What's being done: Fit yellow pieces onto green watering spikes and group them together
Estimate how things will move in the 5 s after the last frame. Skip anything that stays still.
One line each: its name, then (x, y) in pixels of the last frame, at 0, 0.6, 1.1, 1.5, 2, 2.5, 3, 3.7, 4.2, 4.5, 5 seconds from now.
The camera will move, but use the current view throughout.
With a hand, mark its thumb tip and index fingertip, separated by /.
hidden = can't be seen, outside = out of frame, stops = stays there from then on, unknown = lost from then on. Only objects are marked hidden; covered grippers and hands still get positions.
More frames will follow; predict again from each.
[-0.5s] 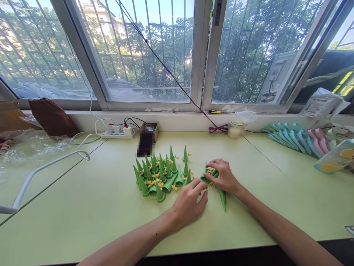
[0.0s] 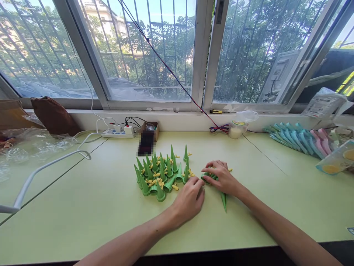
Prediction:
green watering spike: (205, 178) (203, 178) (204, 176) (199, 171) (198, 168) (197, 169) (196, 170) (194, 169) (196, 170) (197, 171) (198, 173)
small yellow valve piece: hidden hidden hidden hidden (203, 170) (203, 170) (203, 172) (202, 174) (200, 175) stops
left hand: (202, 191)/(206, 193) (198, 184)/(201, 187) (204, 181)/(205, 185) (202, 175)/(201, 175) (201, 174)/(197, 172) (201, 175)/(197, 172) (197, 172)/(196, 168) (201, 176)/(199, 173) (198, 174)/(195, 170) stops
right hand: (203, 175)/(201, 174) (203, 178)/(201, 178) (206, 172)/(202, 173) (203, 181)/(201, 176) (214, 165)/(211, 163) (206, 173)/(203, 170) (205, 174)/(200, 175) (206, 177)/(197, 176) (204, 174)/(203, 177) (204, 174)/(205, 178) (205, 176)/(204, 180)

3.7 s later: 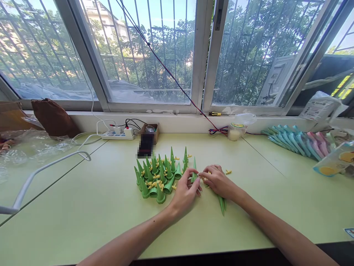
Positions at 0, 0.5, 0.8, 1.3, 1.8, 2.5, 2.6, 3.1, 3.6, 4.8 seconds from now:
green watering spike: (195, 171) (196, 172) (197, 173) (198, 174) (197, 173) (198, 174) (198, 174) (199, 173) (198, 171) (201, 178)
right hand: (206, 179)/(197, 178) (204, 176)/(203, 179) (204, 176)/(205, 179) (205, 178)/(204, 182) (204, 180)/(205, 185) (206, 180)/(209, 184) (206, 180)/(208, 184) (207, 179)/(210, 186) (205, 181)/(207, 185) (208, 177)/(210, 184)

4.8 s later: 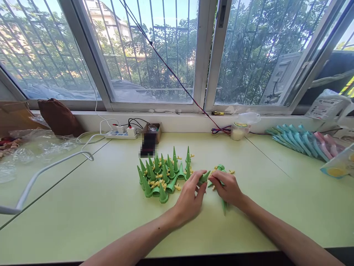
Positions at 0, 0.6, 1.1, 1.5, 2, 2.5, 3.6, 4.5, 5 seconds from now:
green watering spike: (204, 177) (205, 183) (208, 190) (208, 184) (207, 184) (207, 180) (205, 180) (203, 177) (202, 176)
left hand: (206, 183)/(209, 174) (203, 174)/(205, 194) (211, 183)/(203, 191) (208, 187)/(206, 192) (202, 174)/(211, 200) (211, 184)/(209, 193) (210, 186)/(204, 196) (209, 181)/(203, 190) (205, 179)/(203, 185)
right hand: (212, 176)/(213, 184) (214, 179)/(210, 183) (214, 180)/(213, 187) (214, 179)/(216, 190) (214, 177)/(213, 185) (215, 178)/(216, 188) (212, 179)/(219, 190) (208, 181)/(213, 189) (214, 171)/(213, 180)

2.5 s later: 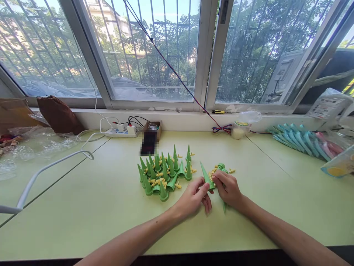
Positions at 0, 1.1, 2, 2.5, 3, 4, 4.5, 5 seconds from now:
green watering spike: (207, 178) (205, 179) (203, 175) (202, 175) (197, 184) (199, 183) (199, 184) (200, 190)
small yellow valve piece: hidden hidden (207, 181) (208, 179) (204, 187) stops
left hand: (212, 183)/(209, 192) (210, 184)/(205, 194) (209, 179)/(203, 189) (205, 178)/(203, 183) (201, 181)/(201, 182) (211, 196)/(213, 204) (204, 184)/(204, 191) (201, 188)/(206, 188)
right hand: (215, 176)/(216, 186) (212, 178)/(219, 188) (209, 179)/(214, 188) (214, 170)/(214, 178) (215, 165)/(214, 164) (213, 169)/(212, 170) (215, 163)/(214, 163) (208, 174)/(203, 177)

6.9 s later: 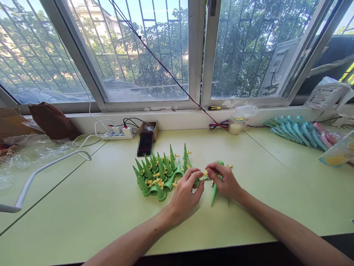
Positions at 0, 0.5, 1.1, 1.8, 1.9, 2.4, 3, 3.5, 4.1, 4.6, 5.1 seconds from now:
right hand: (208, 169)/(207, 173) (206, 173)/(204, 177) (205, 173)/(205, 179) (203, 176)/(204, 179) (203, 176)/(204, 180) (204, 176)/(201, 180) (203, 176)/(202, 178) (203, 175)/(203, 181) (203, 175)/(207, 183) stops

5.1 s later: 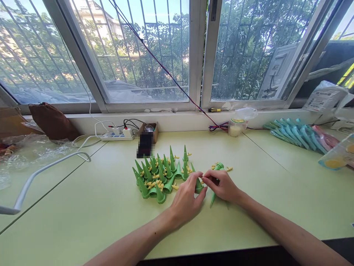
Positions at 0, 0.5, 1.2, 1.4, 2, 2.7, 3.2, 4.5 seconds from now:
left hand: (203, 187)/(205, 177) (204, 188)/(205, 177) (203, 189)/(206, 177) (202, 188)/(205, 176) (202, 188)/(204, 176) (201, 189)/(204, 179) (201, 189)/(204, 179) (202, 187)/(205, 189)
right hand: (202, 178)/(206, 185) (203, 179)/(205, 185) (203, 179)/(205, 184) (203, 181)/(205, 184) (203, 182)/(204, 184) (201, 180)/(211, 187) stops

